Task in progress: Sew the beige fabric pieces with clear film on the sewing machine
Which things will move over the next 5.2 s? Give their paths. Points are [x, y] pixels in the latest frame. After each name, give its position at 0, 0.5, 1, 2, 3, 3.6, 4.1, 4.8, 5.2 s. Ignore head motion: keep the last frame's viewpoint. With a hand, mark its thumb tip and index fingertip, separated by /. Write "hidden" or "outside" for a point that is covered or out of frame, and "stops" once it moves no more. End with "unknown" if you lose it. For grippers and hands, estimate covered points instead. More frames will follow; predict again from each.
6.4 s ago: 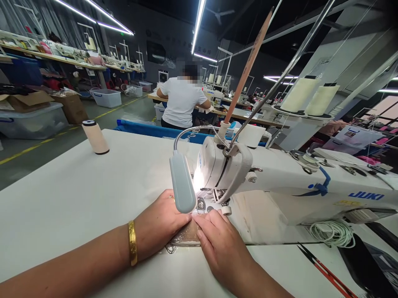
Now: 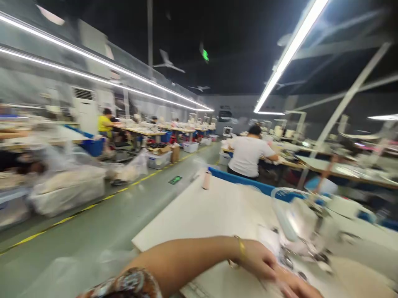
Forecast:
sheer beige fabric piece: hidden [280, 279] [284, 277] [285, 275] [277, 266] [280, 269] [281, 268] [282, 265] [283, 264]
left hand: [277, 287]/[270, 279] [286, 260]/[270, 259] [286, 252]/[271, 258] [287, 256]/[273, 262] [282, 246]/[272, 240] [281, 258]/[273, 251] [284, 258]/[276, 253] [277, 256]/[280, 271] [281, 257]/[283, 269]

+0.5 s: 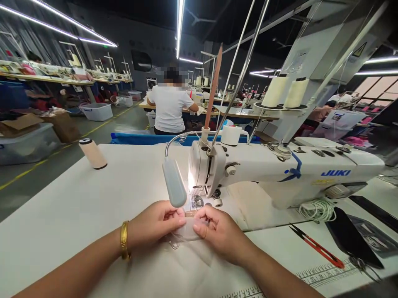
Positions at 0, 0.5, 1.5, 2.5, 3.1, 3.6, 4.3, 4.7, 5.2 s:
sheer beige fabric piece: [187, 244] [190, 240] [189, 241] [186, 229] [191, 225] [191, 225] [192, 221] stops
left hand: [191, 221]/[178, 228] [190, 214]/[179, 227] [190, 221]/[179, 232] [191, 203]/[181, 205] [191, 215]/[188, 208] [192, 215]/[189, 210] [187, 217]/[190, 229] [190, 217]/[192, 226] [188, 216]/[192, 224]
right hand: [194, 227]/[196, 225] [194, 226]/[199, 228] [194, 228]/[202, 231] [207, 228]/[194, 232] [204, 225]/[192, 223] [204, 227]/[197, 230] [202, 224]/[193, 221] [203, 224]/[194, 224] [204, 221]/[193, 219]

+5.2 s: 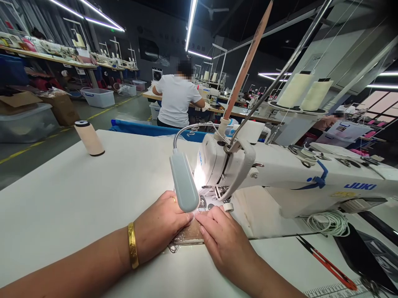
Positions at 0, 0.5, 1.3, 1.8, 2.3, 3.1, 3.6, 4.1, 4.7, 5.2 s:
sheer beige fabric piece: [193, 221] [196, 209] [185, 191] hidden hidden hidden hidden hidden hidden hidden
sheer beige fabric piece: hidden hidden hidden [251, 199] [239, 225] [199, 255] [197, 260] [198, 255] [201, 255] [205, 258]
left hand: [189, 217]/[193, 226] [189, 206]/[193, 214] [182, 203]/[177, 207] unknown
right hand: [206, 224]/[194, 220] [213, 216]/[202, 209] [212, 238]/[199, 232] [260, 217]/[255, 208] [253, 230]/[243, 233] [217, 264]/[210, 259] [224, 231]/[235, 252] [209, 262]/[202, 242] [206, 267]/[199, 236] [210, 253]/[211, 250]

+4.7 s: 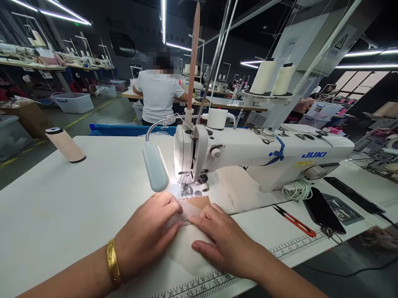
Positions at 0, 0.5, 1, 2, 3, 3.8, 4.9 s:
sheer beige fabric piece: [188, 236] [192, 237] [193, 234] [174, 232] [174, 228] [176, 228] [172, 227]
left hand: [177, 219]/[181, 218] [183, 213]/[182, 225] unknown
right hand: [194, 245]/[187, 221] [197, 233]/[198, 230] [196, 231]/[182, 234] [177, 211]/[186, 213] [179, 210]/[185, 211] [182, 203]/[186, 209] [187, 225]/[193, 231]

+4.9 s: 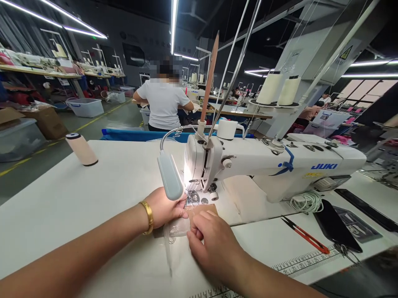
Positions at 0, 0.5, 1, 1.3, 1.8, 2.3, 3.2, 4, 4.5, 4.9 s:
sheer beige fabric piece: [180, 233] [180, 228] [186, 222] [186, 221] [187, 221] [187, 218] [187, 215] [193, 202] hidden hidden
left hand: [189, 211]/[175, 210] [186, 199]/[177, 201] [188, 212]/[183, 206] [188, 213]/[186, 205] [185, 214]/[184, 208] [187, 211]/[189, 218] [184, 210]/[186, 221] [185, 201]/[186, 206] unknown
right hand: [194, 232]/[201, 239] [202, 224]/[189, 227] [200, 221]/[191, 226] [199, 221]/[188, 220] [199, 223]/[188, 221] [197, 221]/[187, 217] [201, 219]/[188, 218] [205, 215]/[196, 206] [247, 206]/[243, 202] [253, 203]/[247, 208]

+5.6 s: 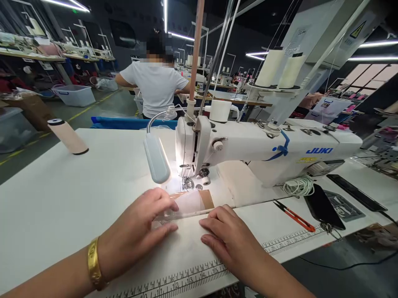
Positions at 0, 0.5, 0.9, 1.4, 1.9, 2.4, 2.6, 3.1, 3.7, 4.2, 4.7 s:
sheer beige fabric piece: [188, 225] [185, 221] [176, 229] [177, 219] [178, 223] [175, 216] [174, 214] [179, 208] [179, 205] [180, 206] [182, 203]
left hand: [173, 221]/[176, 214] [174, 213]/[166, 222] [179, 210]/[163, 218] [182, 204]/[171, 213] [175, 213]/[161, 225] [181, 201]/[171, 198] [181, 200]/[170, 197] [177, 197]/[175, 200] [180, 195]/[179, 191] [180, 195]/[179, 195] unknown
right hand: [206, 234]/[199, 230] [206, 239]/[203, 247] [177, 224]/[180, 222] [180, 213]/[186, 210] [183, 214]/[191, 221] [192, 212]/[197, 217] [193, 208]/[185, 210] [193, 207]/[187, 216] [191, 209]/[186, 213] [191, 209]/[183, 210] [191, 207]/[182, 203]

